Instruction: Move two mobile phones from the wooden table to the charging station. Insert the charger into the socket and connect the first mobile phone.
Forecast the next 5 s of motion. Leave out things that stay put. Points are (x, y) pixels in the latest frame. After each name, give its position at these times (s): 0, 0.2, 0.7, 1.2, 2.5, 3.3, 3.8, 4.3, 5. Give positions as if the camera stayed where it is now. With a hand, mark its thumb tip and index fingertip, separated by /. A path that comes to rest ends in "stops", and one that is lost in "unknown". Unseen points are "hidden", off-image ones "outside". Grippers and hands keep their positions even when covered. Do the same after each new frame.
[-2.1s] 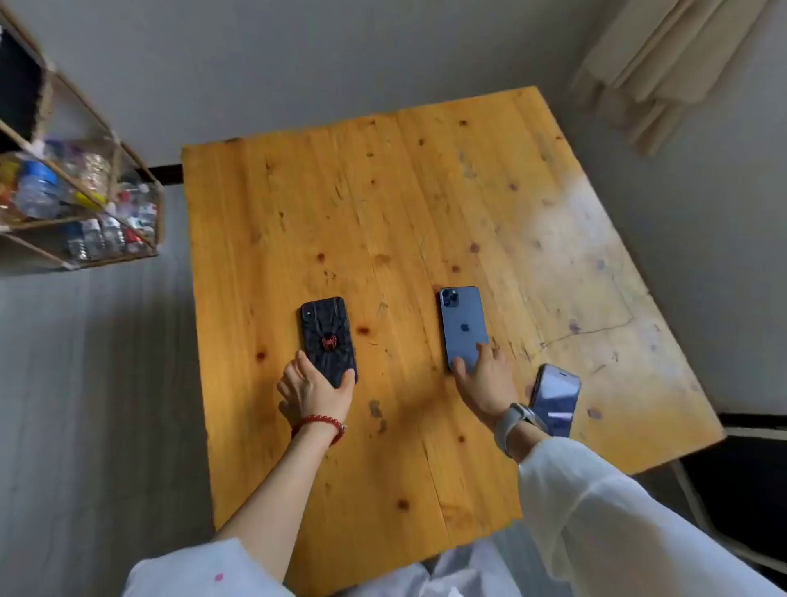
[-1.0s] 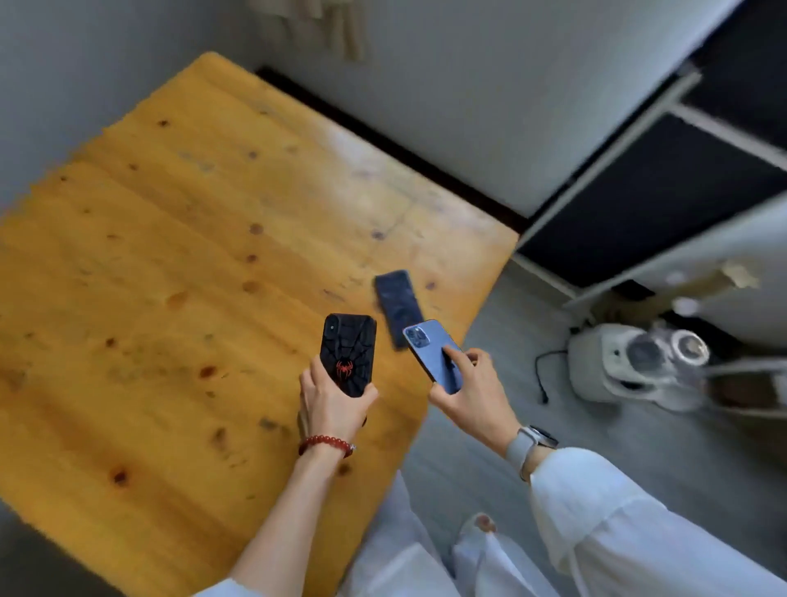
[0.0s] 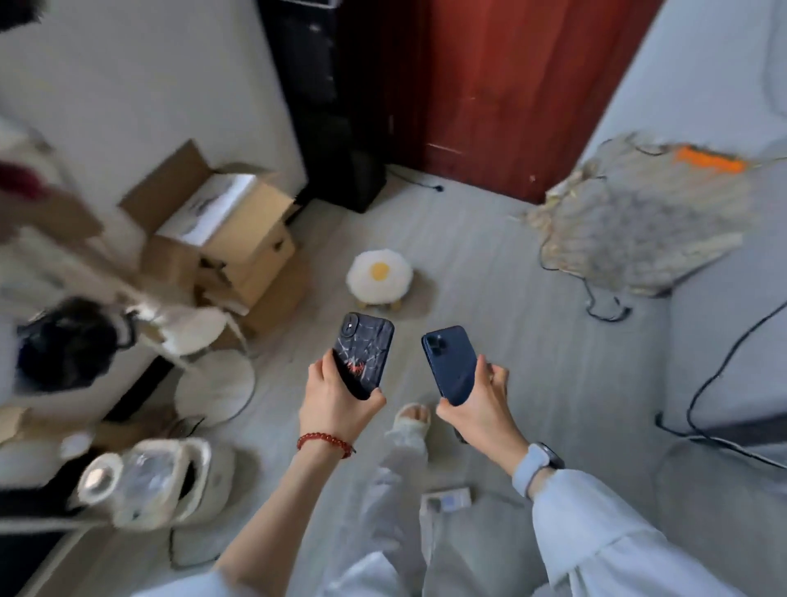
black phone with red spider case: (362, 357) (425, 237) (581, 137) (681, 104) (679, 176) stops
blue iPhone: (453, 366) (489, 259) (621, 169) (731, 129) (730, 189) stops
white charger with white cable: hidden hidden (720, 149) (720, 149) (720, 149) (736, 146) (738, 149) (737, 152) (731, 155)
left hand: (379, 390)/(343, 358) (434, 269)/(406, 243) (579, 163)/(560, 142) (683, 123)/(658, 113) (681, 162)/(673, 149) (714, 133)/(710, 136) (714, 132)/(712, 133) (712, 132)/(706, 135) (700, 129)/(695, 132)
right hand: (441, 403)/(465, 369) (480, 286)/(495, 267) (606, 182)/(625, 179) (713, 138)/(732, 140) (733, 157)/(733, 152) (737, 143)/(730, 138) (734, 151)/(735, 142) (735, 155)/(737, 146) (729, 158)/(733, 150)

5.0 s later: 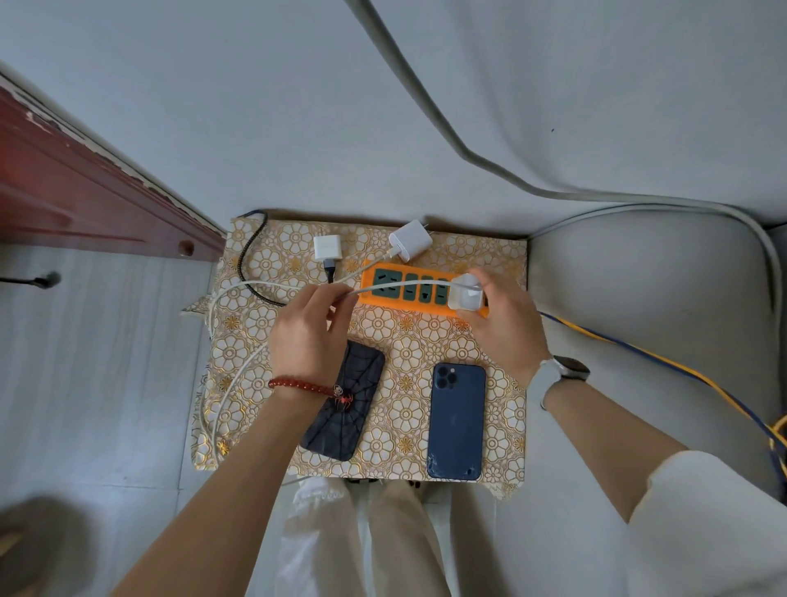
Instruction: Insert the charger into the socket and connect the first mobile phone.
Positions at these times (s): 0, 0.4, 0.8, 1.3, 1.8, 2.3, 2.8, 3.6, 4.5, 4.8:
white charger with white cable: (465, 293) (465, 286) (459, 312) (446, 348) (454, 340) (459, 342) (461, 319) (461, 320) (462, 290) (462, 288)
left hand: (351, 293)/(348, 291) (302, 375)/(301, 364) (284, 479)/(295, 489) outside/(365, 536) (207, 490)/(214, 511) outside (226, 575)/(242, 581) (337, 593)/(356, 582) (406, 457)/(397, 433) (487, 435)/(421, 392)
right hand: (460, 309)/(468, 275) (463, 300)/(467, 264) (352, 529)/(334, 467) (370, 520)/(342, 532) outside (432, 505)/(404, 521) (422, 529)/(422, 537) (400, 584)/(375, 578) (495, 483)/(481, 468) (521, 490)/(506, 484)

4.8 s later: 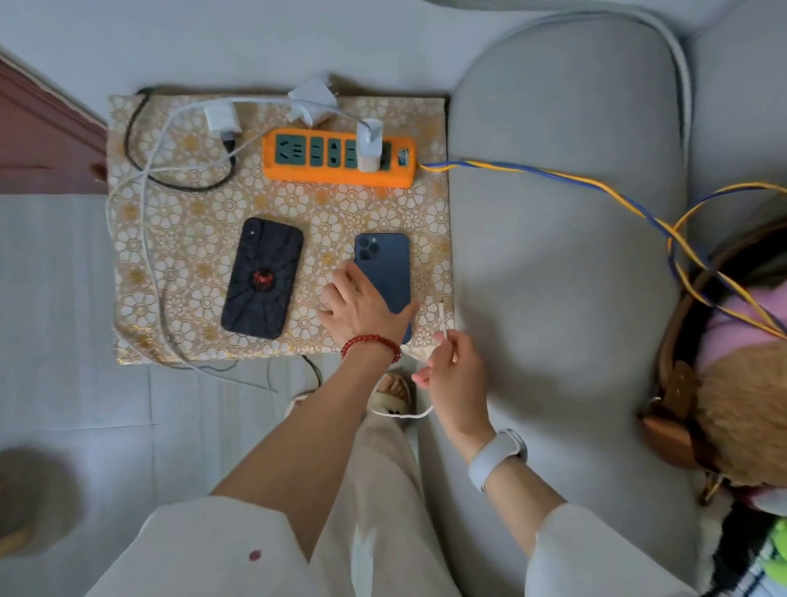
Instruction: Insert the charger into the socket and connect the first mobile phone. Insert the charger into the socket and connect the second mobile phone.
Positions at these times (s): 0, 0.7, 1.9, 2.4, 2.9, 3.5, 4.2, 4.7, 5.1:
blue iPhone: (384, 283) (330, 297) (294, 302) (383, 289) (429, 277) (414, 282) stops
white charger with white cable: (369, 144) (369, 141) (365, 140) (368, 144) (368, 144) (368, 144) (344, 131) (382, 153) (371, 143)
left hand: (416, 302)/(347, 269) (350, 281)/(338, 302) (334, 289)/(301, 307) (415, 312)/(352, 283) (439, 298)/(396, 273) (340, 281)/(323, 262) (238, 301)/(261, 287) (258, 221)/(252, 179) (227, 149)/(236, 149)
right hand: (445, 340)/(430, 337) (385, 356)/(373, 330) (366, 363)/(372, 394) (487, 313)/(484, 281) (504, 305)/(498, 259) (450, 305)/(446, 268) (244, 208)/(246, 223) (439, 253)/(459, 227) (351, 202)/(335, 140)

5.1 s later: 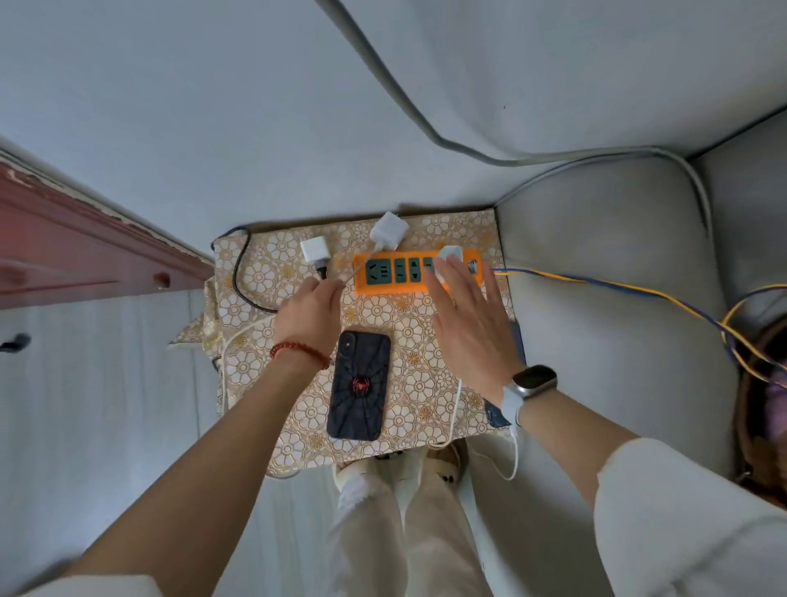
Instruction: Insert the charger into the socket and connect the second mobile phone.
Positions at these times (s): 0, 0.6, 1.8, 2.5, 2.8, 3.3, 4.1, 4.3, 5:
white charger with white cable: (389, 230) (356, 320) (417, 267) (415, 267) (405, 281) (413, 291) (421, 289) (423, 291) (419, 278)
left hand: (337, 284)/(337, 279) (320, 317)/(339, 303) (322, 319)/(324, 314) (290, 394)/(296, 401) (295, 377)/(307, 378) (396, 526)/(420, 521) (258, 555)/(277, 528) outside/(342, 571) (338, 420)/(317, 400)
right hand: (447, 319)/(432, 271) (356, 321)/(338, 298) (410, 270)/(410, 249) (428, 267)/(423, 241) (357, 487)/(321, 437) (406, 356)/(378, 362) (502, 438)/(489, 441) (539, 411)/(546, 409) (437, 452)/(421, 436)

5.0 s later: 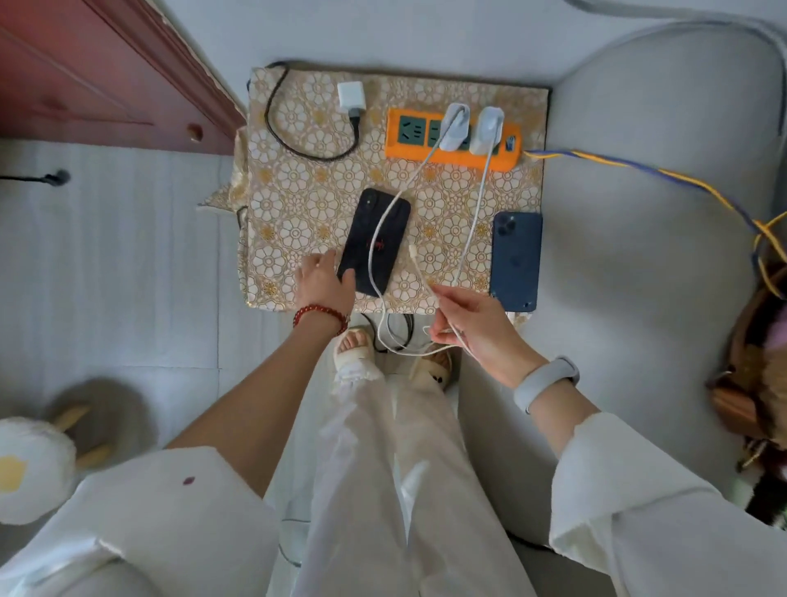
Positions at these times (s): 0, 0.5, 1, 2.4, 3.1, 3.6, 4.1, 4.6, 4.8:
black phone with red spider case: (374, 243) (376, 237) (317, 251) (359, 245) (357, 250) (387, 258) (454, 258) stops
left hand: (348, 269)/(332, 251) (388, 268)/(338, 242) (318, 264)/(306, 263) (367, 253)/(360, 246) (368, 272)/(355, 258) (381, 281)/(379, 265) (437, 278)/(423, 255) (423, 275)/(425, 238) (420, 276)/(426, 240)
right hand: (436, 302)/(424, 287) (476, 265)/(454, 260) (360, 202)/(353, 217) (405, 299)/(398, 331) (387, 317)/(386, 347) (478, 293)/(451, 263) (526, 289)/(512, 270) (533, 323)/(525, 326) (530, 302)/(515, 295)

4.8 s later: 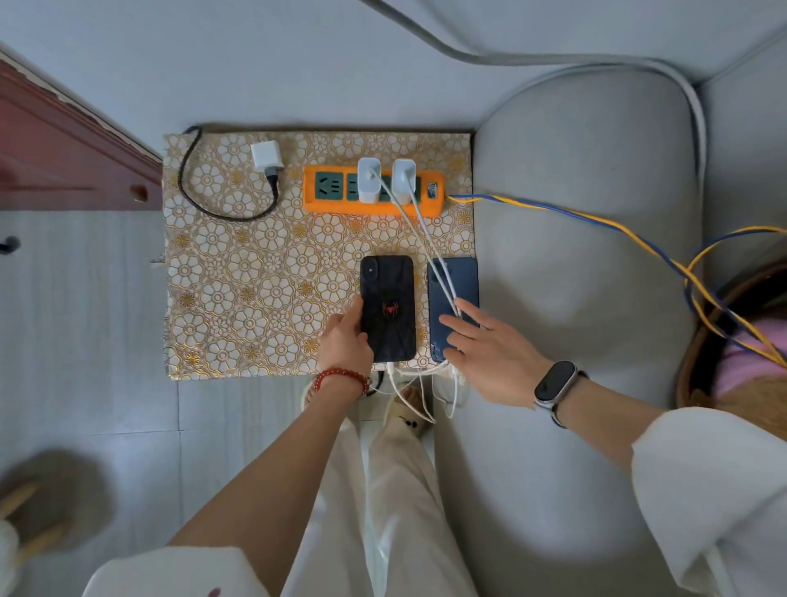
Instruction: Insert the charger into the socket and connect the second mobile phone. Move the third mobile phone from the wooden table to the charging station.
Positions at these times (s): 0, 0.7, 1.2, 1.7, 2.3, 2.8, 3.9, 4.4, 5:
left hand: (354, 332)/(358, 292) (355, 325)/(336, 294) outside unknown
right hand: (467, 353)/(455, 345) (430, 354)/(406, 330) outside unknown

